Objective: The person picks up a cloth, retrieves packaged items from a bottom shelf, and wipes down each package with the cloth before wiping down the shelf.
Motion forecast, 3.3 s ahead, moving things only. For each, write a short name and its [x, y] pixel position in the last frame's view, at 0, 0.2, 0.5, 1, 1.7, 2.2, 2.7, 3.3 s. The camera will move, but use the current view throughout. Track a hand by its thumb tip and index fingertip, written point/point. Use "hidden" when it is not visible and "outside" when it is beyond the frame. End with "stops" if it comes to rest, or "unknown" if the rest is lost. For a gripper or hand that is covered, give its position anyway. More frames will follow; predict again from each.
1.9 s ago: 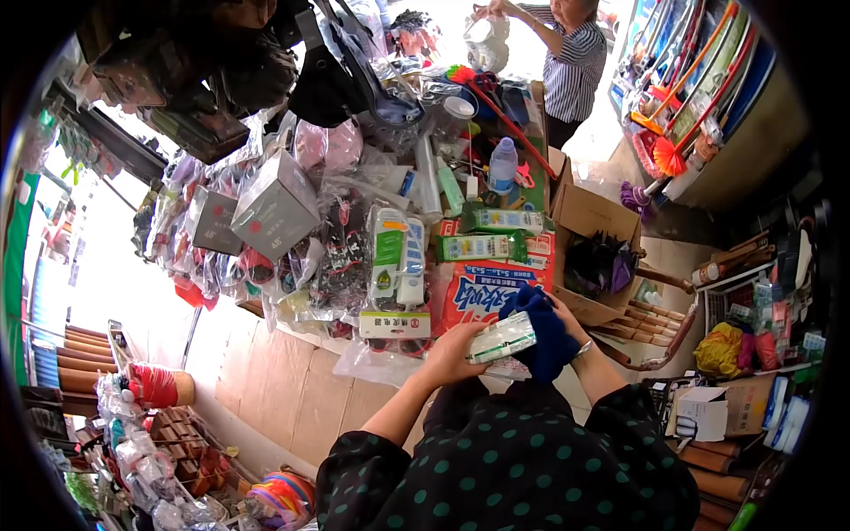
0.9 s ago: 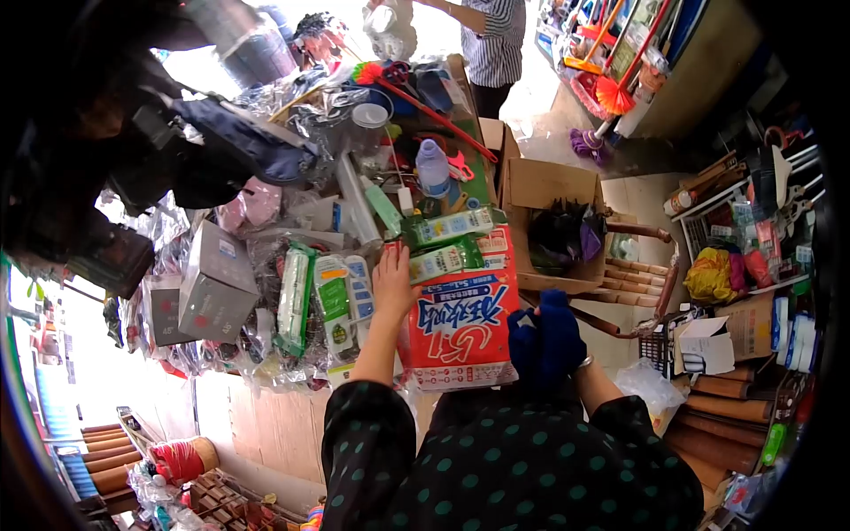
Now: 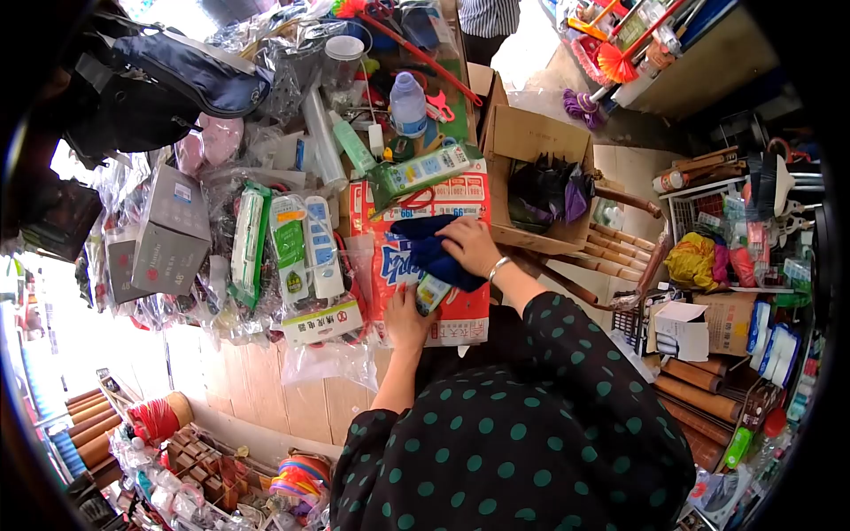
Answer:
dark blue cloth: [436, 252] [481, 233] [457, 230] [478, 223] [482, 230] [474, 219] [467, 216] [461, 229]
left hand: [434, 313]/[413, 287] [430, 318]/[411, 291] [427, 322]/[410, 290] stops
right hand: [446, 242]/[444, 232] [491, 197]/[490, 194] [446, 278]/[440, 258] [453, 244]/[454, 232] [451, 258]/[449, 251] [445, 241]/[438, 232] [456, 242]/[447, 238] [460, 242]/[451, 235]

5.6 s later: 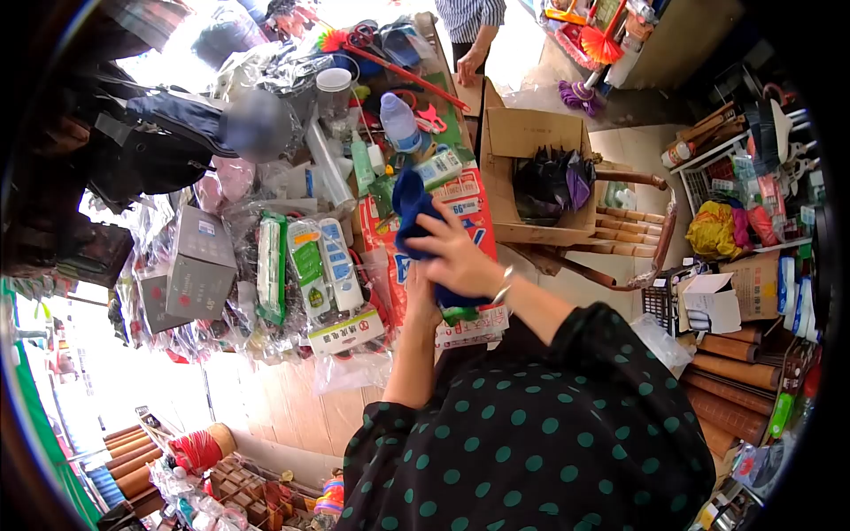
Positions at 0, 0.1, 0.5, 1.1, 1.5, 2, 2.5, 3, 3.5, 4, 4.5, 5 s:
dark blue cloth: [420, 232] [401, 246] [441, 258] [455, 236] [462, 244] [476, 262] [476, 266] [467, 277] [435, 269] [422, 298] [411, 274] [447, 288]
green packaged power strip: [449, 303] [444, 294] [419, 251] [390, 206] [370, 178] [395, 225] [443, 306] [433, 307] [387, 252] [351, 242] [355, 260] [251, 239]
left hand: [413, 257]/[427, 243] [394, 253]/[415, 234] [401, 244]/[421, 229] [410, 226]/[426, 202] [367, 210]/[386, 200] [415, 251]/[409, 227] [427, 298]/[442, 279] [426, 279]/[441, 273] [355, 253]/[382, 230] [317, 243]/[325, 209] [314, 263]/[333, 237] [277, 251]/[246, 232]
right hand: [438, 267]/[419, 248] [422, 293]/[403, 272] [413, 234]/[400, 205] [424, 249]/[417, 210] [409, 280]/[400, 245] [433, 184]/[419, 148] [434, 207]/[417, 200] [430, 231]/[409, 230] [412, 230]/[392, 211] [432, 275]/[420, 246] [413, 242]/[404, 234] [474, 255]/[466, 250]

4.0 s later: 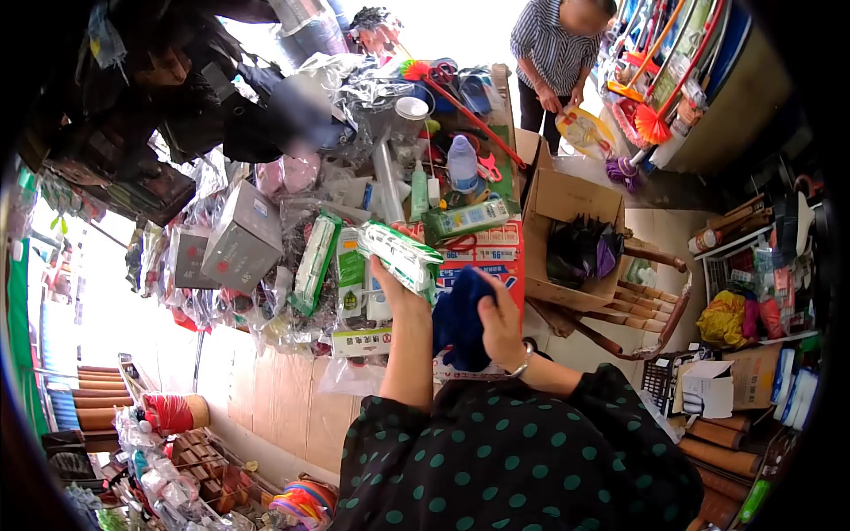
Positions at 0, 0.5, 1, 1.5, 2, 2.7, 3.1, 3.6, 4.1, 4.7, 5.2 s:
dark blue cloth: [461, 319] [453, 297] [478, 318] [501, 324] [479, 308] [487, 306] [523, 293] [509, 295] [519, 290] [521, 285] [508, 315]
green packaged power strip: [400, 259] [401, 275] [303, 231] [298, 243] stops
green packaged power strip: [469, 219] [469, 219] [469, 219] [474, 222] [461, 304] [448, 318] [456, 309] [455, 312] [457, 316] [455, 322] [462, 326]
left hand: [372, 251]/[389, 222] [367, 267]/[389, 249] [326, 249]/[303, 223] [449, 244]/[441, 214] [444, 339]/[429, 314] [449, 341]/[432, 319] [458, 344]/[441, 331] [454, 346]/[434, 328] [452, 353]/[434, 332] [457, 365]/[441, 342] [464, 370]/[462, 346]
right hand: [475, 300]/[470, 274] [462, 270]/[456, 262] [508, 294]/[501, 289] [534, 314]/[524, 305] [482, 306]/[472, 289] [480, 256]/[481, 248] [548, 261]/[539, 257] [498, 254]/[497, 248] [544, 253]/[527, 250] [549, 248]/[525, 244] [505, 279]/[483, 281]

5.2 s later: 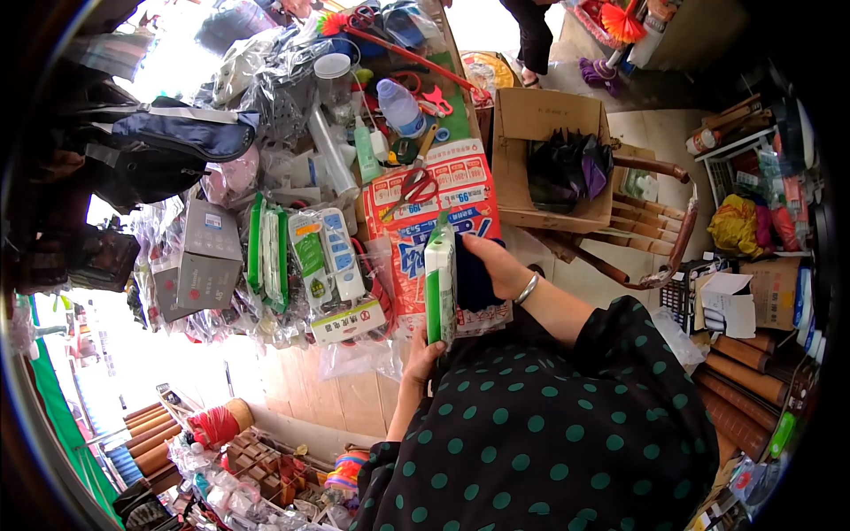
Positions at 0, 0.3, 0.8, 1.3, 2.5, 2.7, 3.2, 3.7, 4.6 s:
dark blue cloth: [477, 275] [480, 279] [479, 279] [475, 285] [469, 238] [437, 264] [447, 240] [423, 276] [451, 254]
green packaged power strip: [440, 285] [439, 286] [448, 281] [444, 276] [409, 281] [421, 304] [435, 290] [436, 306] [403, 279]
left hand: [441, 342]/[440, 311] [450, 345]/[446, 313] [454, 334]/[431, 303] [447, 308]/[430, 288] [418, 308]/[387, 284] [430, 308]/[404, 284] [442, 312]/[412, 288] [443, 314]/[420, 285] [413, 289]/[378, 271]
right hand: [465, 235]/[441, 241] [446, 272]/[435, 254] [461, 290]/[438, 261] [447, 295]/[434, 264] [459, 228]/[447, 223] [430, 273]/[416, 262] [439, 238]/[431, 231] [421, 272]/[409, 262] [456, 219]/[435, 231]

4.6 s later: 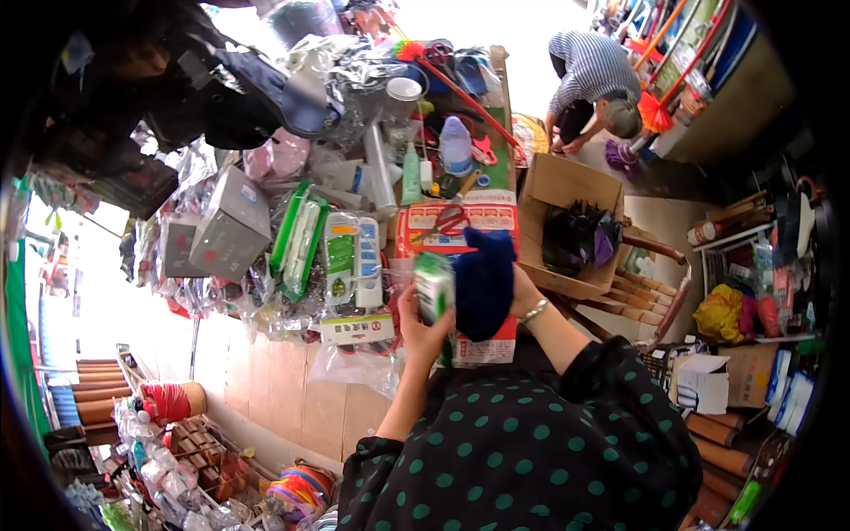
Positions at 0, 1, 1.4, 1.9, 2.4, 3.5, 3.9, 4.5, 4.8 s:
dark blue cloth: [483, 281] [483, 286] [465, 256] [483, 254] [546, 246] [479, 275] [512, 265] [502, 275] [479, 275]
green packaged power strip: [434, 295] [384, 256] [397, 265] [412, 274] [386, 271] [415, 297] [407, 289] [396, 300] [415, 319]
left hand: [442, 306]/[412, 283] [345, 243]/[358, 235] [375, 255]/[386, 248] [374, 288]/[376, 272] [343, 296]/[351, 281] [379, 304]/[390, 293] [373, 300]/[379, 285] [376, 335]/[352, 302] [415, 346]/[388, 327]
right hand: [495, 252]/[474, 259] [450, 294]/[440, 266] [432, 238]/[436, 239] [475, 223]/[460, 235] [512, 266]/[489, 241] [451, 280]/[450, 259] [462, 280]/[463, 249] [452, 268]/[457, 250] [450, 286]/[451, 272]

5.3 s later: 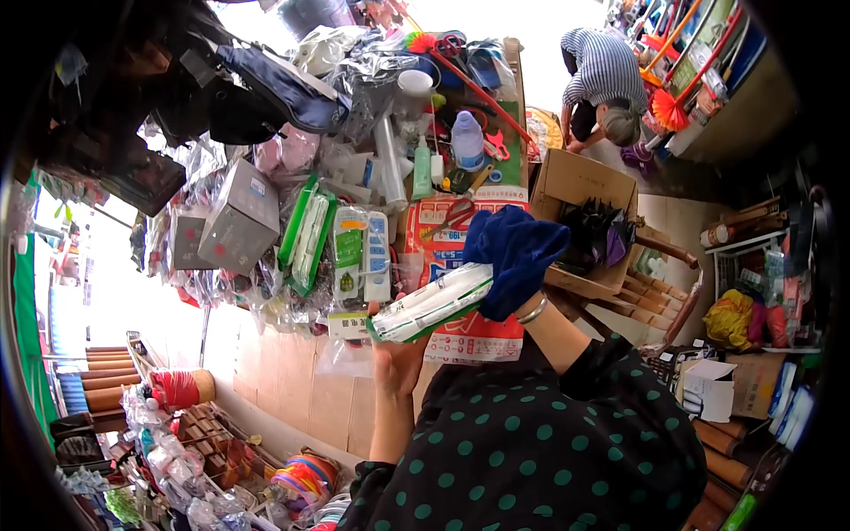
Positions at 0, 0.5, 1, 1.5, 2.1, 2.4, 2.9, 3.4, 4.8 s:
dark blue cloth: [514, 256] [507, 275] [482, 298] [493, 323] [520, 302] [485, 285] [509, 315] [576, 401] [753, 289]
green packaged power strip: [432, 303] [417, 305] [432, 319] [287, 236] [291, 221] [291, 221] [291, 221] hidden hidden
left hand: [394, 345]/[375, 301] [387, 327]/[357, 307] [396, 332]/[377, 310] [289, 262]/[270, 252] [290, 289]/[293, 253] [341, 300]/[331, 274] [493, 339]/[495, 317] [558, 373]/[564, 369] [762, 294]/[761, 293]
right hand: [478, 259]/[484, 253] [460, 276]/[465, 252] [454, 298]/[454, 278] [471, 307]/[481, 286] [487, 311]/[497, 293] [459, 310]/[465, 292] [484, 342]/[490, 327] [555, 410]/[566, 400] [751, 291]/[746, 288]

